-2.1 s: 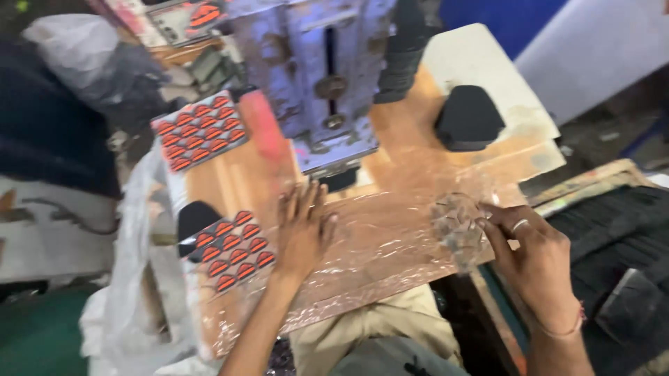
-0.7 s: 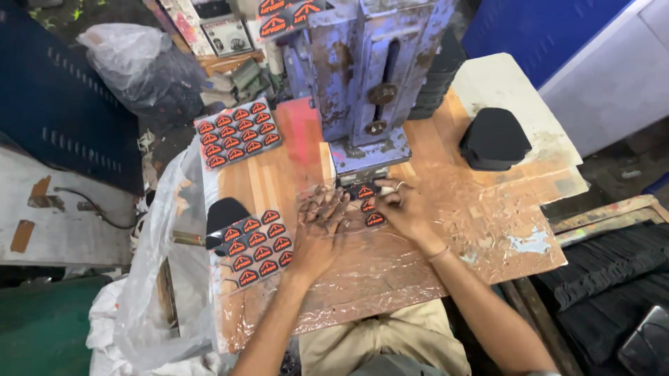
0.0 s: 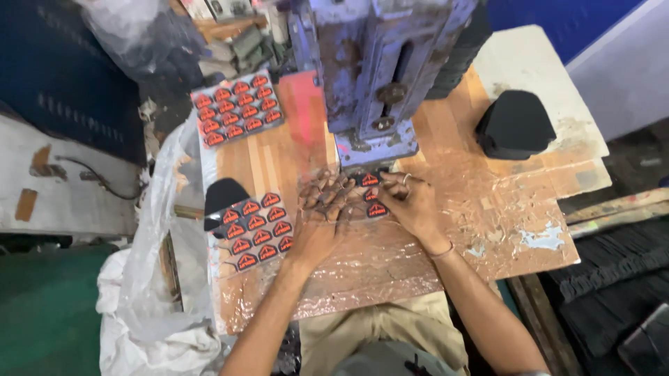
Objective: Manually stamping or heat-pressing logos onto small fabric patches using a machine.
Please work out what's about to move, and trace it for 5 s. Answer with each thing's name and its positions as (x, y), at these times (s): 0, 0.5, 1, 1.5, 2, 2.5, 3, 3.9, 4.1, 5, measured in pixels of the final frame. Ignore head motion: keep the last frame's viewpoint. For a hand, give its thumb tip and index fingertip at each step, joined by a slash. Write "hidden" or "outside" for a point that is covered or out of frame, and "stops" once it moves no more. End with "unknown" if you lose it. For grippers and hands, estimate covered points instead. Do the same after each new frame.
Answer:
clear sheet with a few orange logos: (343, 196) (337, 193) (337, 193) (337, 193) (337, 193) (350, 200) (285, 250) (239, 269) stops
clear sheet with many orange logos: (251, 232) (232, 253) (373, 251) (430, 297) (456, 225) (511, 224) (511, 224) (511, 224) (511, 224) (382, 178)
black fabric patch: (227, 203) (198, 226) (344, 212) (341, 227) hidden hidden hidden hidden hidden hidden
black fabric patch: (365, 179) (365, 179) (365, 179) (365, 179) (365, 179) (364, 169) (288, 200) (243, 220) stops
left hand: (349, 209)/(351, 180) (213, 233)/(195, 225) (349, 213)/(349, 207) (338, 223)/(331, 198) (221, 226)/(178, 210) (366, 171)/(355, 144) (294, 221)/(267, 184) (361, 206)/(350, 172) (360, 208)/(349, 176) (352, 208)/(347, 178)
right hand: (377, 191)/(383, 175) (424, 245)/(424, 232) (384, 225)/(383, 219) (451, 261)/(441, 257) (499, 202)/(502, 194) (536, 169)/(561, 135) (527, 167)/(527, 160) (381, 209)/(383, 171) (405, 220)/(413, 192) (413, 172)/(410, 150)

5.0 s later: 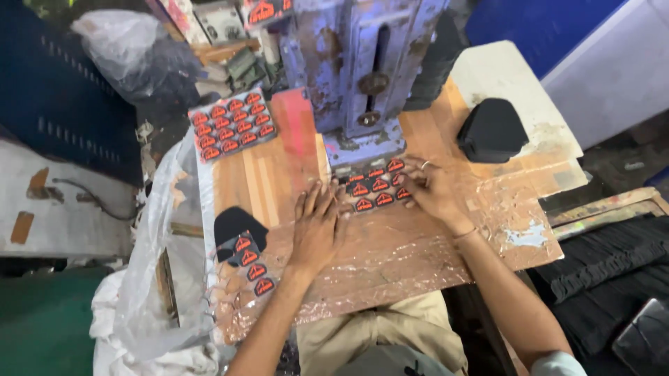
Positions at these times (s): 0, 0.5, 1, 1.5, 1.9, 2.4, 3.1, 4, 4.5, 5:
clear sheet with a few orange logos: (236, 280) (236, 280) (236, 280) (258, 295) (333, 273) (413, 274) (476, 224) (492, 217) stops
clear sheet with many orange logos: (373, 187) (372, 188) (374, 186) (374, 188) (374, 188) (374, 188) (374, 188) (263, 246) (240, 249) (240, 249)
black fabric patch: (239, 233) (239, 233) (239, 233) (243, 279) (338, 226) (318, 242) hidden hidden hidden hidden
black fabric patch: (356, 184) (356, 184) (356, 184) (356, 184) (356, 184) (356, 184) (356, 184) (241, 222) (224, 225) (224, 225)
black fabric patch: hidden hidden hidden hidden hidden hidden hidden (422, 189) (361, 178) (360, 183)
left hand: (346, 217)/(340, 188) (343, 214)/(342, 187) (338, 219)/(333, 190) (257, 279)/(245, 263) (345, 223)/(347, 214) (311, 242)/(296, 210) (332, 191)/(296, 155) (253, 244)/(226, 218) (358, 210)/(348, 178) (355, 216)/(348, 186)
right hand: (402, 181)/(399, 161) (403, 180)/(403, 162) (408, 187)/(406, 173) (405, 269)/(403, 256) (354, 242)/(354, 232) (450, 254)/(448, 249) (523, 199)/(529, 184) (447, 234)/(436, 214) (373, 217)/(374, 178) (388, 218)/(390, 194)

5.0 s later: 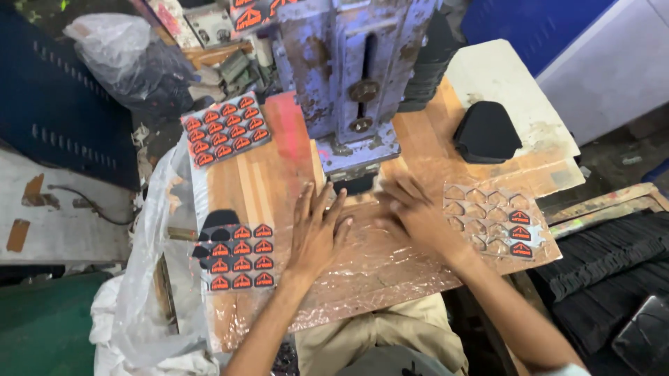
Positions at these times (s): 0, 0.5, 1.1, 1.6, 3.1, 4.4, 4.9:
clear sheet with a few orange logos: (488, 221) (483, 242) (337, 192) (328, 194) (325, 196) (325, 196) (343, 194)
clear sheet with many orange logos: (235, 258) (235, 258) (235, 258) (235, 258) (332, 273) (470, 218) (490, 216)
black fabric patch: (217, 234) (217, 234) (217, 234) (217, 234) (299, 255) hidden hidden
left hand: (350, 221)/(342, 190) (346, 223)/(338, 194) (343, 220)/(340, 192) (335, 215)/(336, 190) (316, 273)/(297, 249) (247, 225)/(198, 205) (356, 181)/(348, 161)
right hand: (383, 222)/(385, 198) (480, 264)/(494, 226) (375, 187)/(376, 171) (371, 202)/(369, 182) (355, 270)/(356, 235) (503, 207)/(509, 201) (504, 165)/(516, 135)

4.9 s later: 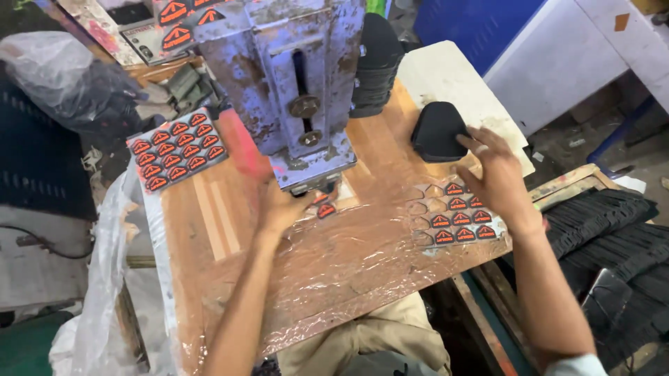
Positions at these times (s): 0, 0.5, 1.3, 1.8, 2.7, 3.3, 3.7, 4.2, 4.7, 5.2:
clear sheet with a few orange logos: (308, 206) (217, 299) (191, 285) (191, 285) (191, 285) (191, 285) (191, 285) (158, 300) (299, 284) (371, 275)
clear sheet with many orange logos: (453, 214) (453, 214) (453, 214) (453, 214) (333, 186) (331, 193) stops
black fabric patch: (314, 189) (212, 257) (193, 250) (193, 250) (193, 250) (193, 250) (193, 250) (153, 279) (299, 249) (279, 264)
black fabric patch: hidden (343, 243) (320, 192) (316, 197) stops
left hand: (319, 191)/(310, 171) (221, 273)/(191, 241) (319, 230)/(305, 200) (320, 226)/(308, 198) (315, 231)/(305, 203) (312, 230)/(302, 202) (312, 229)/(303, 203) (181, 283)/(156, 274) (296, 230)/(301, 227) (272, 255)/(258, 226)
right hand: (460, 165)/(468, 135) (371, 291)/(364, 257) (341, 231)/(336, 191) (357, 228)/(356, 199) (360, 180)/(351, 167) (354, 180)/(350, 172) (353, 181)/(350, 170) (393, 243)/(390, 226) (316, 259)/(315, 249) (403, 267)/(395, 267)

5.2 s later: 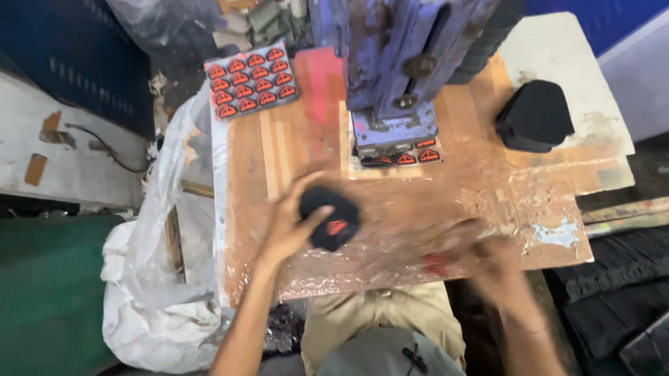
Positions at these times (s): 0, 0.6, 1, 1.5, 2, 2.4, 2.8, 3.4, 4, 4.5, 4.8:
clear sheet with a few orange logos: (418, 251) (476, 201) (523, 205) (523, 205) (523, 205) (523, 205) (523, 205) (567, 238) (344, 203) (353, 151) (352, 150)
clear sheet with many orange logos: (397, 156) (397, 156) (398, 154) (298, 196) (252, 205) stops
black fabric patch: (375, 161) (375, 161) (366, 155) (275, 191) (230, 206) stops
left hand: (324, 208)/(315, 176) (296, 178)/(270, 150) (381, 154)/(367, 118) (290, 208)/(257, 175) (353, 186)/(340, 147) (373, 182)/(363, 146) (371, 184)/(366, 153) (371, 192)/(366, 162) (370, 205)/(368, 163) (371, 194)/(366, 162) (370, 194)/(366, 160)
right hand: (456, 251)/(448, 248) (526, 197)/(529, 182) (553, 170)/(588, 136) (556, 150)/(553, 143) (389, 204)/(397, 160) (392, 190)/(399, 147) (396, 195)/(401, 155) (576, 240)/(596, 241) (370, 199)/(374, 170) (399, 159)/(401, 145) (398, 169)/(397, 158)

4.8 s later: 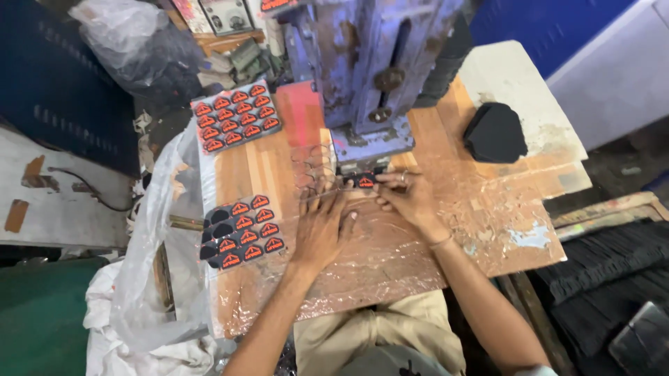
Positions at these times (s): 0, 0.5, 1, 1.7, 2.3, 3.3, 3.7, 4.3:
clear sheet with a few orange logos: (332, 172) (330, 173) (325, 169) (325, 169) (325, 169) (326, 167) (304, 195) (234, 225)
clear sheet with many orange logos: (241, 231) (241, 231) (241, 231) (354, 241) (406, 268) (496, 207) stops
black fabric patch: (219, 234) (219, 234) (219, 234) (324, 241) (341, 220) hidden hidden hidden
black fabric patch: (361, 180) (361, 180) (361, 180) (361, 180) (361, 180) (362, 176) (329, 189) (248, 218)
left hand: (352, 212)/(346, 181) (352, 211)/(344, 181) (326, 221)/(310, 193) (340, 250)/(323, 222) (342, 260)/(310, 191) (352, 192)/(358, 172) (322, 222)/(331, 208) (355, 210)/(340, 175)
right hand: (378, 187)/(376, 177) (376, 186)/(374, 177) (389, 204)/(386, 191) (369, 242)/(366, 234) (436, 267)/(428, 263) (523, 191)/(547, 170) (512, 157)/(512, 146) (375, 217)/(379, 174)

